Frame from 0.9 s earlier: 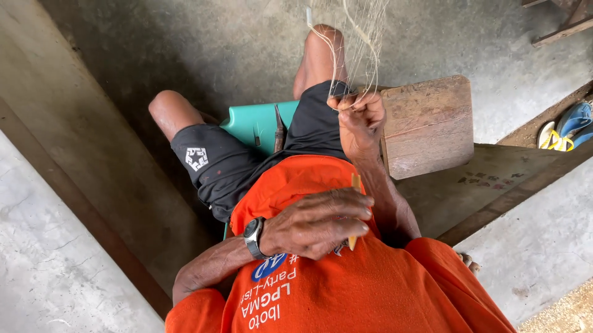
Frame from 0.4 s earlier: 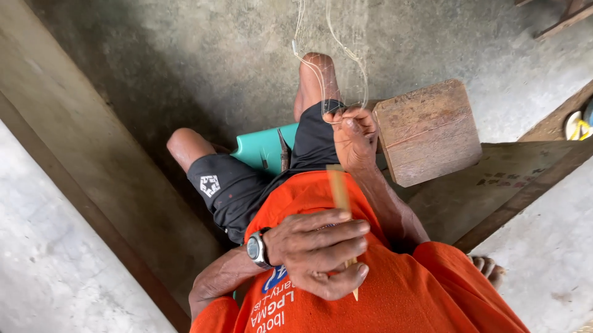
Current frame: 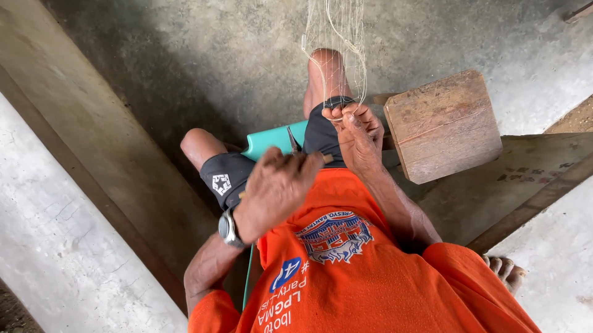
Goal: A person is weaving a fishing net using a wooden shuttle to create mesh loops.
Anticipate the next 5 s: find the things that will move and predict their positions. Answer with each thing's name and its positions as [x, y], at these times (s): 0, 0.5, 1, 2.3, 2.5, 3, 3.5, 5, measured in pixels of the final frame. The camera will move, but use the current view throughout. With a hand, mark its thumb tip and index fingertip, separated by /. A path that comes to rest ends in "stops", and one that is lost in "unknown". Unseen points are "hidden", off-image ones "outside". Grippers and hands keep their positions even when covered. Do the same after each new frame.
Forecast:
wooden netting shuttle: [285, 176] [286, 118] [297, 124] [289, 123] [314, 119] [329, 209] hidden [319, 124]
clear nylon fishing net: [335, 57] [328, 67] [329, 65] [314, 75] [319, 71] [335, 75] [357, 67] [339, 68]
left hand: [301, 166]/[321, 159] [308, 116]/[316, 116] [299, 126]/[311, 124] [323, 134]/[326, 125] [339, 170]/[354, 165] [318, 210]/[331, 207] [336, 182]/[347, 182] [341, 137]/[348, 132]
right hand: [349, 114]/[345, 110] [344, 121]/[338, 120] [346, 119]/[340, 118] [333, 134]/[327, 133] [332, 130]/[327, 129] [346, 120]/[340, 120] [359, 128]/[356, 123] [352, 133]/[347, 135]

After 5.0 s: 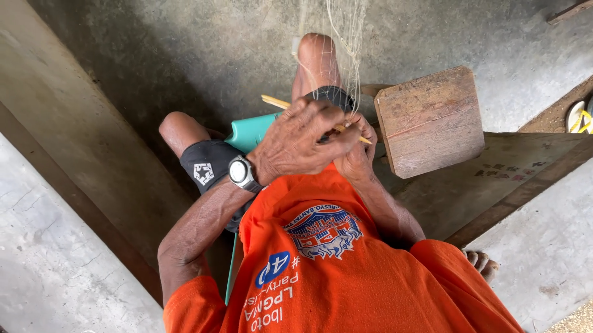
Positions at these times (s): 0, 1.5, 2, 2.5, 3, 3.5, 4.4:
wooden netting shuttle: [317, 118] [246, 141] [246, 127] [261, 129] [266, 120] [259, 125] [202, 154]
clear nylon fishing net: [337, 57] [319, 65] [316, 67] [317, 65] [321, 65] [324, 73] [320, 62]
left hand: [340, 134]/[347, 129] [257, 137]/[277, 131] [278, 126]/[283, 128] [286, 130]/[295, 134] [280, 120]/[290, 123] [278, 123]/[284, 129] [194, 164]/[198, 160]
right hand: [347, 127]/[341, 129] [327, 121]/[323, 117] [321, 126]/[314, 124] [321, 130]/[316, 126] [316, 128]/[309, 121] [324, 129]/[314, 125] [331, 120]/[326, 118]

